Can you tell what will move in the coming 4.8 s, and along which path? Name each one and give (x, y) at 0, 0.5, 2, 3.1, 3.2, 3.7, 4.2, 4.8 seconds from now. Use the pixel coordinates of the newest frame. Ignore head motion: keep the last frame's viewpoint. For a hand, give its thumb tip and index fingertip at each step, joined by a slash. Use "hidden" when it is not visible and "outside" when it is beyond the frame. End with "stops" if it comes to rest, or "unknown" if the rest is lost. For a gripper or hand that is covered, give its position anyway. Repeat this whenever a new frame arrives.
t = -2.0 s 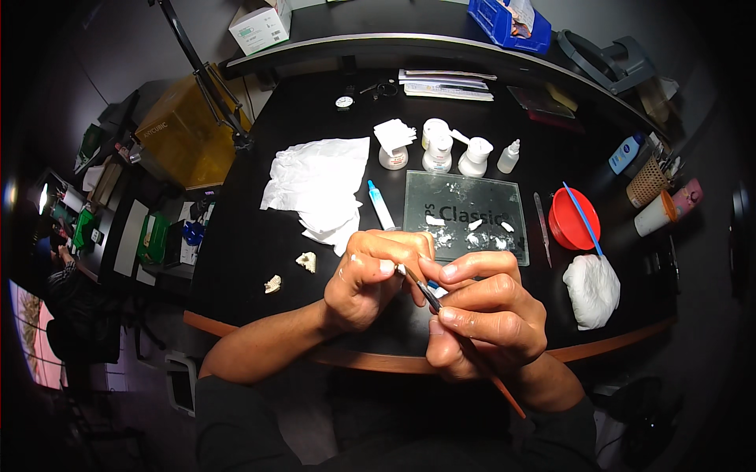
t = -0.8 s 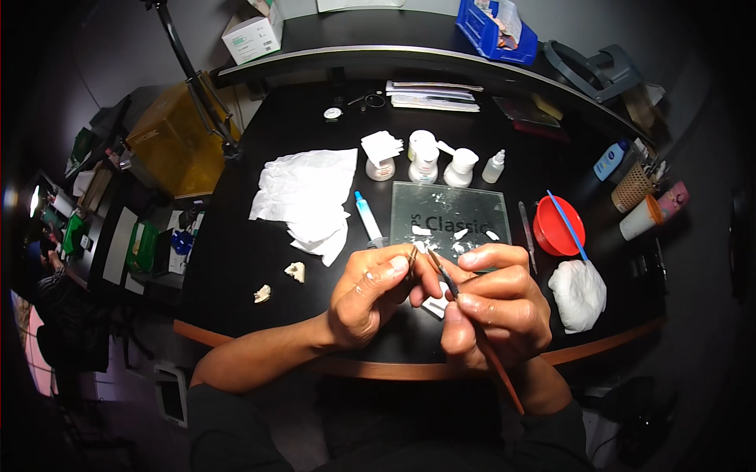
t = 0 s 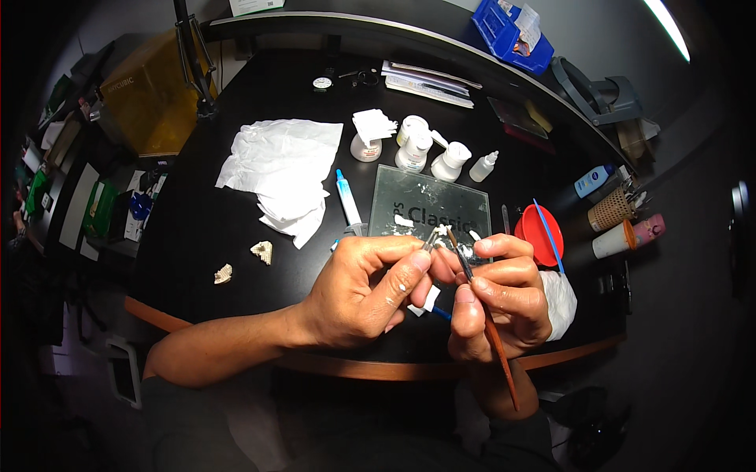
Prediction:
orange-handled brush: (487, 316) (482, 318) (515, 299) (506, 169) (525, 201) (518, 295) (515, 291) hidden
metal tweezers with white dental crown: (429, 243) (428, 246) (375, 221) (355, 168) (357, 169) (364, 173) stops
small translucent dropper bottle: (483, 168) (483, 168) (483, 168) (493, 159) (505, 172) (498, 269) (494, 266) (483, 155)
left hand: (424, 253)/(443, 282) (424, 256)/(444, 280) (353, 213)/(386, 260) (335, 166)/(373, 210) (332, 166)/(371, 211) (342, 172)/(374, 216) unknown
right hand: (457, 287)/(476, 284) (454, 291)/(472, 289) (485, 273)/(492, 273) (489, 168)/(516, 168) (497, 183)/(529, 184) (502, 284)/(516, 271) (499, 281)/(515, 268) (481, 163)/(512, 153)

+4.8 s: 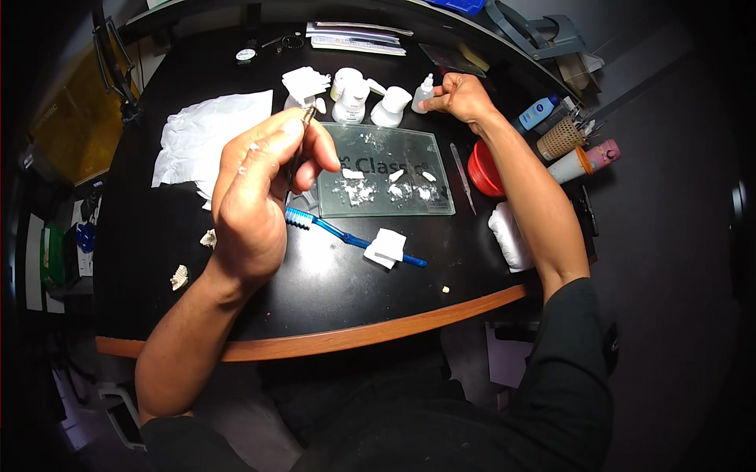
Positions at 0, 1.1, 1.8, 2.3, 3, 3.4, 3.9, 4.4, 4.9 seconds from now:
orange-handled brush: hidden (491, 257) (486, 257) (483, 259) (527, 185) (466, 207) (448, 263) (459, 229) (455, 229)
metal tweezers with white dental crown: (307, 119) (317, 133) (313, 134) (312, 134) (312, 132) (301, 122) (305, 118) stops
thin blue spatula: hidden (456, 210) (454, 219) (450, 221) (500, 162) (503, 168) stops
small folded white tissue: (385, 248) (385, 248) (385, 248) (385, 248) (385, 248) (385, 248) (396, 236) (426, 191) (422, 191)
right hand: (421, 105)/(453, 91) (466, 222)/(474, 223) (460, 226)/(479, 244) (456, 230)/(477, 247) (510, 166)/(529, 183) (431, 194)/(429, 187) (411, 239)/(412, 235) (434, 200)/(436, 195) (434, 202)/(432, 194)

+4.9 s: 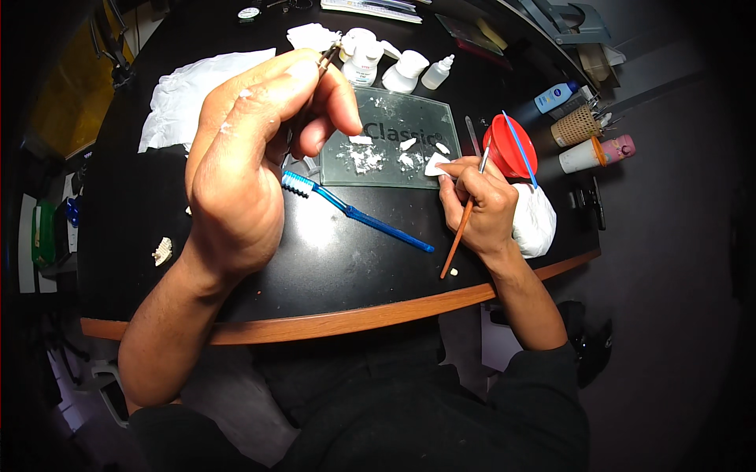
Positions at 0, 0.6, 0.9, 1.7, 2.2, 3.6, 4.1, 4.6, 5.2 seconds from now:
orange-handled brush: (468, 209) (513, 236) (508, 232) (556, 161) (577, 250) (500, 208) (539, 201) (505, 203) (503, 211)
metal tweezers with white dental crown: (324, 65) (315, 74) (319, 81) (325, 85) (334, 94) (343, 115) (325, 165) (348, 168) (355, 176)
small folded white tissue: (436, 165) (454, 202) (427, 224) stops
left hand: (288, 70)/(337, 127) (272, 75)/(328, 124) (289, 75)/(327, 137) (289, 82)/(337, 136) (302, 90)/(346, 141) (314, 108)/(342, 165) (304, 145)/(372, 194) (329, 155)/(394, 190) (338, 167)/(397, 205)
right hand: (448, 178)/(446, 169) (463, 205)/(486, 223) (473, 199)/(481, 211) (532, 157)/(531, 155) (559, 226)/(561, 220) (467, 186)/(469, 185) (510, 183)/(510, 170) (467, 195)/(460, 173) (459, 201)/(463, 187)

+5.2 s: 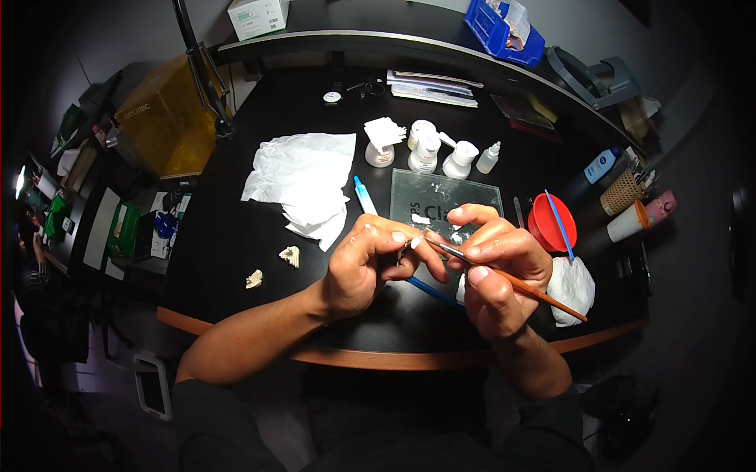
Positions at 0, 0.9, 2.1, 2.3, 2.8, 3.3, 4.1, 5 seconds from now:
left hand: (392, 241)/(436, 271) (390, 240)/(439, 265) (393, 239)/(438, 267) (393, 239)/(439, 266) (392, 242)/(441, 260) (394, 243)/(441, 262) (392, 244)/(441, 260) (397, 244)/(444, 255)

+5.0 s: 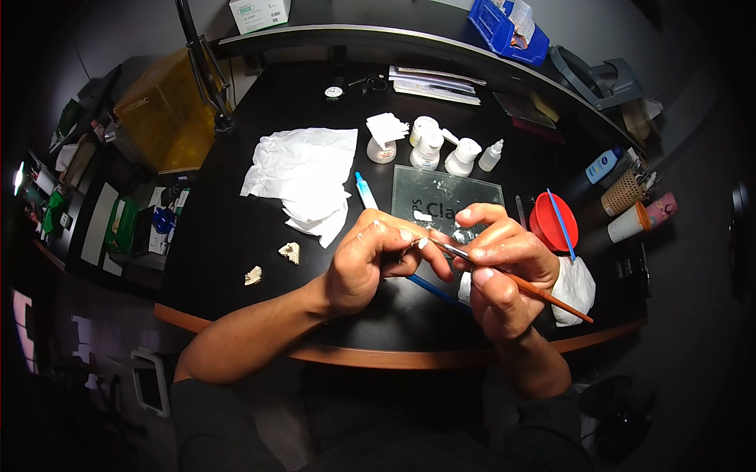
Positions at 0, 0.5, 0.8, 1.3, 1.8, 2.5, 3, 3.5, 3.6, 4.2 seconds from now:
orange-handled brush: (510, 277) (512, 279) (512, 280) (513, 281) (516, 272) (515, 275) (515, 278) (515, 277) (515, 278) (546, 277)
metal tweezers with white dental crown: (412, 245) (414, 245) (413, 245) (414, 244) (418, 246) (417, 244) (415, 245) (415, 244) (414, 245) (391, 220)
left hand: (401, 241)/(447, 253) (399, 244)/(445, 259) (400, 241)/(448, 249) (401, 241)/(447, 254) (409, 235)/(449, 270) (405, 235)/(444, 268) (404, 236)/(447, 262) (400, 235)/(443, 265) (401, 238)/(445, 269) (379, 211)/(425, 259)
right hand: (478, 271)/(474, 259) (484, 273)/(479, 261) (486, 273)/(480, 262) (486, 275)/(482, 263) (491, 264)/(488, 254) (489, 269)/(482, 255) (490, 274)/(483, 262) (487, 274)/(482, 263) (489, 274)/(486, 263) (514, 255)/(513, 252)

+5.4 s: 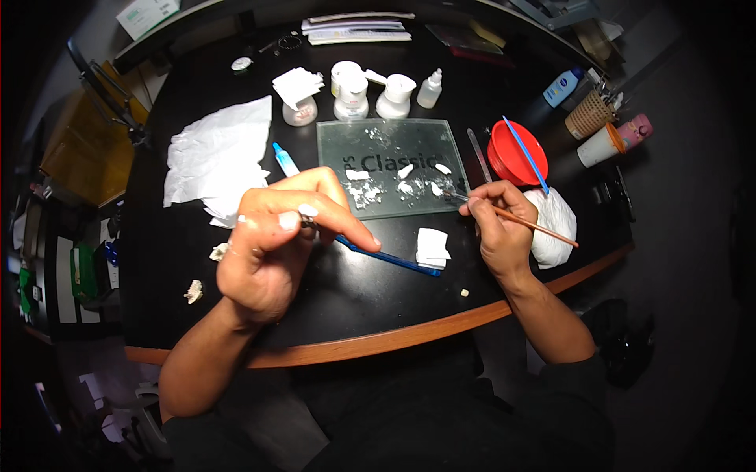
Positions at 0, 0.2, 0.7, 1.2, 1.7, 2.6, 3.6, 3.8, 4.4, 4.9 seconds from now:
orange-handled brush: (514, 218) (518, 245) (437, 309) (428, 320) stops
metal tweezers with white dental crown: (307, 221) (323, 231) (313, 252) (318, 260) stops
left hand: (280, 222)/(368, 238) (293, 238)/(376, 243) (288, 272)/(372, 264) (292, 272)/(372, 262) (291, 273)/(367, 265) (295, 274)/(370, 273) stops
right hand: (471, 200)/(471, 200) (485, 222)/(481, 213) (389, 291)/(392, 276) (376, 299)/(379, 292) (373, 302)/(376, 296) (377, 304)/(380, 298) (382, 301)/(384, 297) (380, 300)/(382, 296) (375, 306)/(381, 303) (378, 300)/(381, 299)

